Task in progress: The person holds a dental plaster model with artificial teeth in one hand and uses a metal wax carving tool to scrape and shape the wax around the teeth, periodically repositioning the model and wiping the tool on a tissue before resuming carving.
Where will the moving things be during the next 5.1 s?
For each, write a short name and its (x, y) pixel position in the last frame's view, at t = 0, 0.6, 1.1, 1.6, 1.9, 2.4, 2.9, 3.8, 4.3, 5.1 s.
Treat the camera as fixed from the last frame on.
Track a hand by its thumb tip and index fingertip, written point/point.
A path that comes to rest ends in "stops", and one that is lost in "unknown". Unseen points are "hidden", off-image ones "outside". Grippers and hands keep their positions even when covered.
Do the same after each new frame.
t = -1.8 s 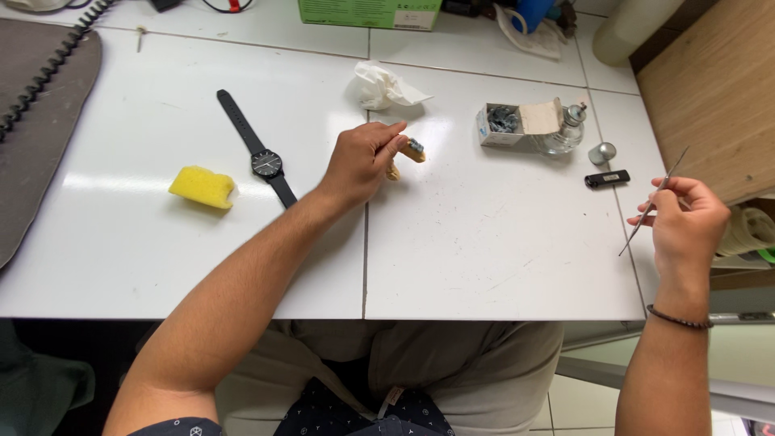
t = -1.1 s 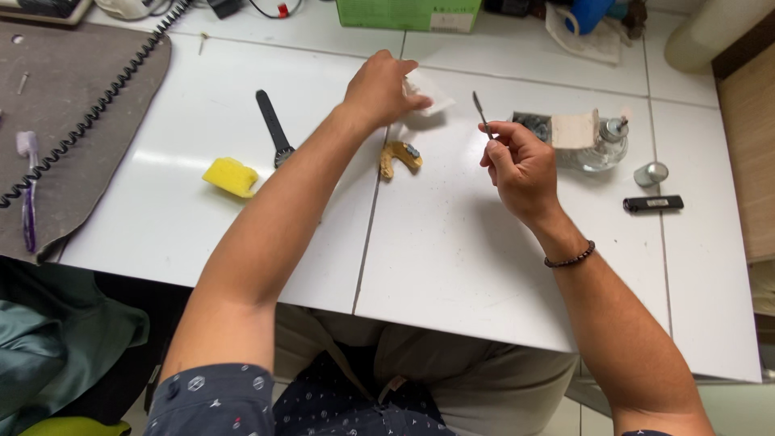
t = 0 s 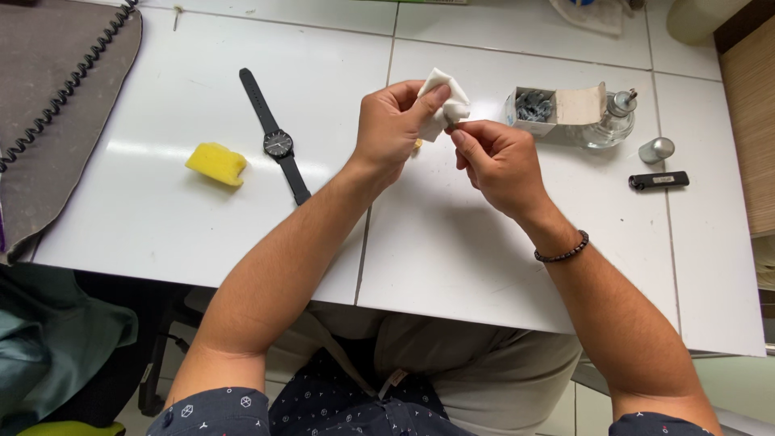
yellow dental plaster model with blue wax teeth: (418, 144) (418, 144) (418, 144) (418, 144) (418, 144) (418, 144) (418, 144) (418, 144) (418, 144) (396, 144)
metal wax carving tool: (455, 126) (475, 122) (471, 121) (479, 138) (549, 68) (533, 164) (581, 145) (662, 114) (743, 95) (671, 117)
crumpled white tissue: (442, 103) (459, 96) (365, 53) (390, 50) (403, 72) (397, 68) stops
silver metal lamp cap: (656, 150) (656, 150) (656, 150) (656, 150) (656, 150) (656, 150) (656, 150) (631, 101) (676, 64) (675, 63)
glass spirit lamp: (609, 124) (609, 124) (609, 124) (609, 124) (609, 124) (609, 124) (609, 124) (607, 129) (643, 87) (641, 84)
left hand: (453, 75)/(458, 82) (443, 71)/(469, 87) (359, 14)/(372, 11) (392, 31)/(393, 21) (415, 91)/(397, 55) (448, 177)/(455, 134) (366, 75)/(349, 98) (363, 58)/(365, 40) (408, 150)/(395, 117) (387, 151)/(382, 147)
right hand: (458, 133)/(447, 136) (475, 123)/(468, 124) (473, 125)/(464, 125) (480, 127)/(475, 117) (519, 116)/(523, 85) (518, 127)/(495, 165) (752, 74)/(736, 82) (625, 107)/(640, 90) (735, 44)/(712, 36) (652, 97)/(649, 104)

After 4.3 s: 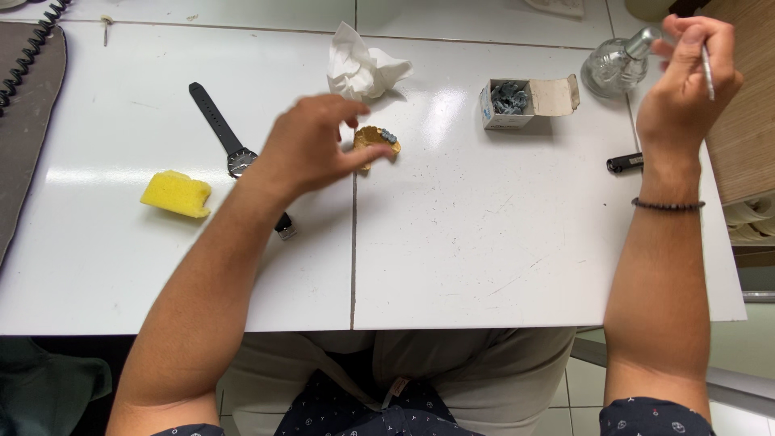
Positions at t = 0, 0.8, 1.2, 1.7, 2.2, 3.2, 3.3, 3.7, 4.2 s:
yellow dental plaster model with blue wax teeth: (375, 142) (372, 150) (370, 148) (369, 149) (370, 149) (427, 147) (429, 147) (430, 152) (431, 158)
metal wax carving tool: (707, 70) (639, 95) (574, 103) (558, 100) (570, 95) (489, 162) (494, 161) (500, 158) (499, 165)
small cardboard box of blue wax: (509, 103) (509, 103) (504, 102) (504, 101) (503, 70) stops
left hand: (383, 151)/(365, 117) (360, 154)/(354, 149) (358, 153)/(353, 146) (357, 154)/(351, 143) (358, 154)/(353, 144) (415, 158)/(416, 142) (417, 160)/(418, 141) (420, 161)/(419, 143) (420, 167)/(420, 148)
right hand: (697, 20)/(674, 12) (619, 76)/(616, 83) (534, 99)/(559, 96) (518, 113)/(543, 111) (540, 85)/(551, 100) (445, 165)/(449, 141) (446, 164)/(453, 138) (442, 185)/(455, 145) (442, 182)/(457, 151)

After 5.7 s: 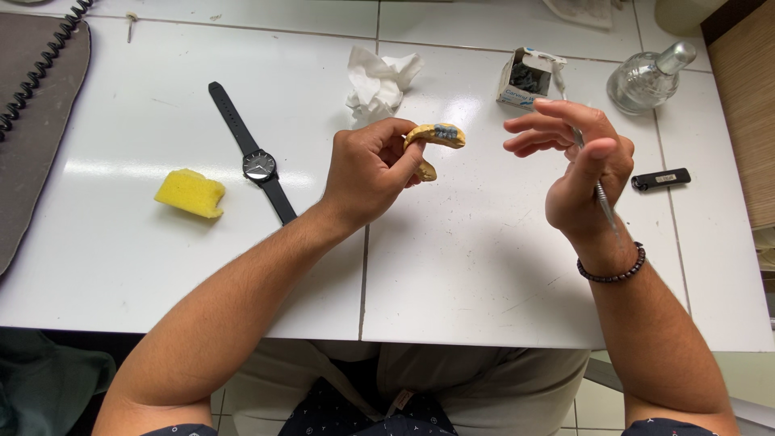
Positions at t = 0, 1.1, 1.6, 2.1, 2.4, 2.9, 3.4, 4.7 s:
yellow dental plaster model with blue wax teeth: (432, 140) (438, 149) (435, 147) (431, 149) (447, 149) (454, 174) stops
metal wax carving tool: (593, 176) (632, 168) (629, 162) (637, 160) (635, 166) (630, 187) (570, 211) (649, 154)
left hand: (420, 142)/(424, 140) (423, 149)/(427, 143) (423, 147)/(430, 134) (422, 147)/(416, 143) (442, 158)/(450, 134) (455, 182)/(455, 157) stops
right hand: (596, 144)/(538, 109) (638, 115)/(555, 92) (624, 95)/(565, 108) (639, 104)/(568, 96) (621, 104)/(578, 113) (611, 142)/(550, 158) (495, 181)/(492, 167) (653, 97)/(569, 131)

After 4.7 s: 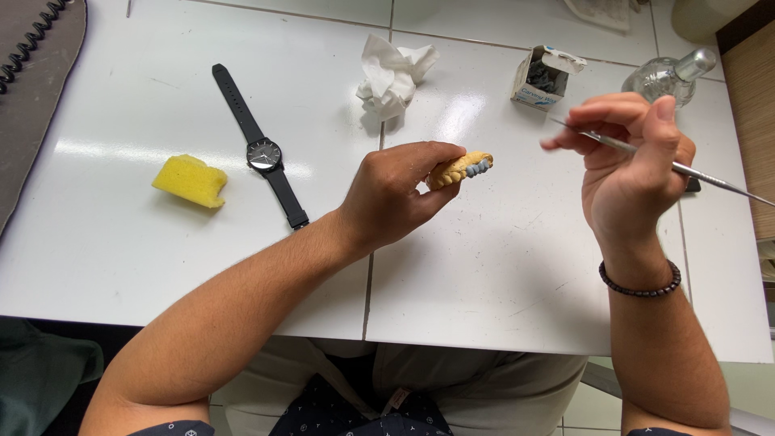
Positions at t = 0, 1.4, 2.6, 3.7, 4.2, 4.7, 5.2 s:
yellow dental plaster model with blue wax teeth: (461, 170) (454, 162) (450, 161) (463, 164) (464, 177) (441, 177) (442, 174)
metal wax carving tool: (664, 161) (662, 148) (655, 137) (572, 197) (575, 192) (540, 220) (560, 217)
left hand: (465, 178)/(465, 155) (462, 163)/(464, 157) (459, 163)/(459, 137) (449, 157)/(497, 143) (455, 191)/(498, 139) (471, 197)/(438, 151) (474, 200)/(446, 146)
right hand: (672, 103)/(582, 134) (646, 100)/(589, 152) (654, 98)/(570, 108) (491, 177)/(479, 176) (497, 173)/(486, 172) (461, 201)/(461, 173) (484, 179)/(481, 162)

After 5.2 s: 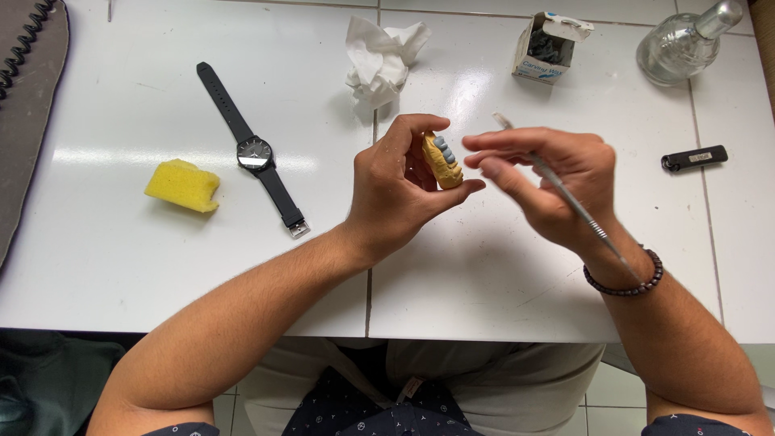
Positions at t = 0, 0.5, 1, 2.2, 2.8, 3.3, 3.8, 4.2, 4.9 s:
yellow dental plaster model with blue wax teeth: (442, 160) (444, 156) (458, 142) (464, 175) (463, 175) (463, 174) (466, 167) (466, 162) (467, 160)
metal wax carving tool: (569, 199) (591, 172) (611, 174) (584, 225) (572, 226) (578, 225) (591, 207) (716, 125) (573, 220)
left hand: (478, 185)/(445, 131) (479, 187)/(449, 116) (459, 156)/(459, 98) (488, 188)/(490, 108) (487, 190)/(484, 109) (485, 190)/(485, 108) (470, 189)/(478, 101) (464, 170)/(470, 105) (464, 165)/(468, 97)
right hand: (487, 163)/(483, 145) (532, 121)/(508, 115) (541, 133)/(542, 119) (496, 177)/(515, 176) (487, 184)/(504, 180) (488, 183)/(505, 182) (497, 185)/(512, 187) (664, 93)/(630, 96) (492, 190)/(498, 168)

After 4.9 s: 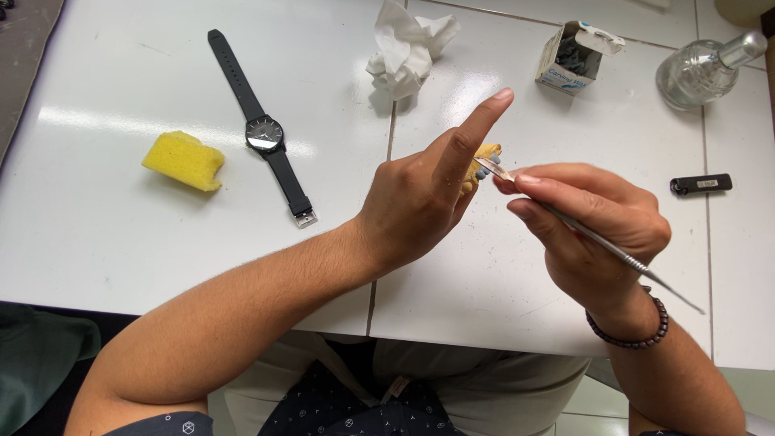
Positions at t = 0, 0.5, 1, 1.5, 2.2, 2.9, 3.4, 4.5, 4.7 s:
yellow dental plaster model with blue wax teeth: (483, 163) (487, 170) (485, 169) (484, 176) (485, 175) (485, 176) (491, 198) (483, 199) (482, 199)
metal wax carving tool: (589, 235) (589, 261) (584, 264) (614, 252) (594, 263) (635, 250) (678, 219) (605, 274) (604, 273)
left hand: (477, 168)/(495, 99) (485, 170)/(495, 111) (489, 170)/(498, 111) (491, 186)/(496, 130) (495, 186)/(499, 128) (487, 203)/(500, 138) (499, 233)/(508, 188) (512, 198)/(492, 179) (510, 198)/(491, 181)
right hand: (509, 197)/(518, 175) (508, 199)/(535, 210) (502, 201)/(534, 212) (526, 200)/(549, 205) (510, 204)/(539, 211) (572, 192)/(597, 194) (625, 162)/(644, 172) (517, 207)/(543, 223) (515, 207)/(541, 223)

